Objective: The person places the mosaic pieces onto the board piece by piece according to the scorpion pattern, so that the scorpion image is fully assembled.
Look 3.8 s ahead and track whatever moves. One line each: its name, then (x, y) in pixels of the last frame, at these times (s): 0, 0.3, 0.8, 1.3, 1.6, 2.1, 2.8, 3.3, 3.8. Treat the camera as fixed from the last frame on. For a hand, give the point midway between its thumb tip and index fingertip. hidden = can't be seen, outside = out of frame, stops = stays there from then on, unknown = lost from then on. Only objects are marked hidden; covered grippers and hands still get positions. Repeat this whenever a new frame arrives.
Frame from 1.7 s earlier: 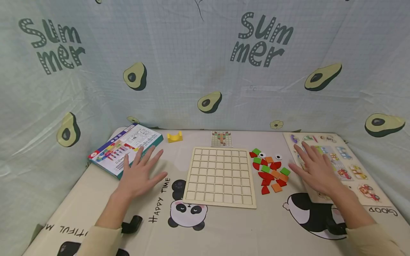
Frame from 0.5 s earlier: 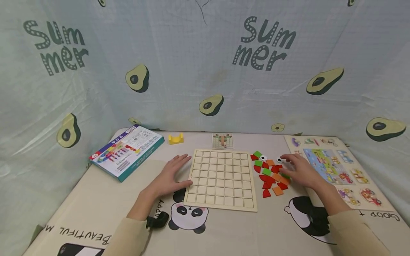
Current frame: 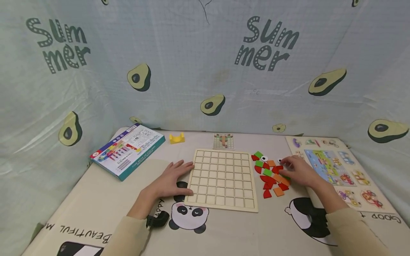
red quarter-circle mosaic piece: (279, 169) (279, 169) (279, 168) (280, 167) (282, 165) (278, 165) (265, 161) (252, 159) (247, 159)
right hand: (276, 168) (277, 169) (277, 169) (277, 167) (278, 166) (274, 161) (262, 159) (252, 157) (247, 157)

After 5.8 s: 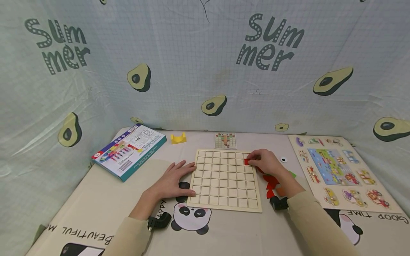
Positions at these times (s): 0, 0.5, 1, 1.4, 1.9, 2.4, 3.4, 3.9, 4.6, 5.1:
green square mosaic piece: (262, 164) (262, 164) (262, 164) (262, 164) (262, 164) (261, 163) (261, 164) (259, 163) (250, 161) (242, 162)
right hand: (245, 161) (245, 161) (252, 157) (258, 160) (258, 164) (257, 164) (258, 161) (256, 159) (246, 157) (238, 158)

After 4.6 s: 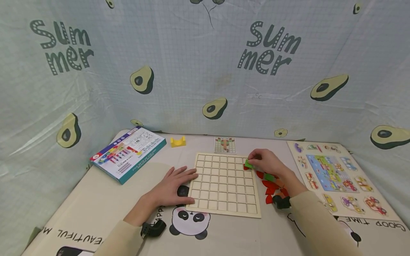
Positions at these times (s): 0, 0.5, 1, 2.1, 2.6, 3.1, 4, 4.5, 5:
green square mosaic piece: (249, 164) (241, 165) stops
right hand: (245, 161) (238, 162) (236, 162) (237, 162) (242, 158) (249, 157) (262, 157) (267, 162) (270, 167)

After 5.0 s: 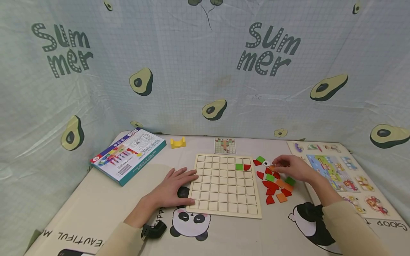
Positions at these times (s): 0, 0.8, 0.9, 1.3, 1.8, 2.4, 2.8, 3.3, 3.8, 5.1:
red quarter-circle mosaic piece: (277, 175) (276, 173) (276, 173) (276, 173) (276, 173) (276, 172) (276, 170) (269, 167) (261, 164) (251, 163)
right hand: (270, 167) (272, 175) (272, 175) (272, 175) (271, 175) (270, 174) (270, 169) (263, 166) (257, 166) (246, 163)

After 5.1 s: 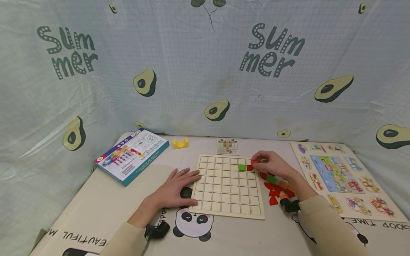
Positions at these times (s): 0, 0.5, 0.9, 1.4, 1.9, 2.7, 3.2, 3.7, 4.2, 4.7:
red quarter-circle mosaic piece: (254, 163) (248, 163) (246, 163) (243, 162) stops
right hand: (249, 164) (245, 162) (243, 161) (239, 159) (238, 159) (238, 159) (238, 160) (246, 158) (255, 159) (267, 163)

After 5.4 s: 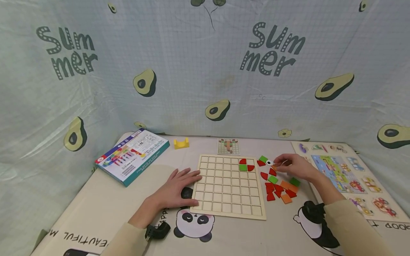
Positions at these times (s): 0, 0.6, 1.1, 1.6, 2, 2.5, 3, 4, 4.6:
red mosaic piece: (272, 172) (272, 172) (274, 171) (274, 170) (274, 168) (267, 163) (254, 162) (239, 163) (235, 164)
right hand: (271, 166) (269, 171) (267, 172) (268, 172) (269, 170) (263, 165) (251, 160) (234, 161) (230, 163)

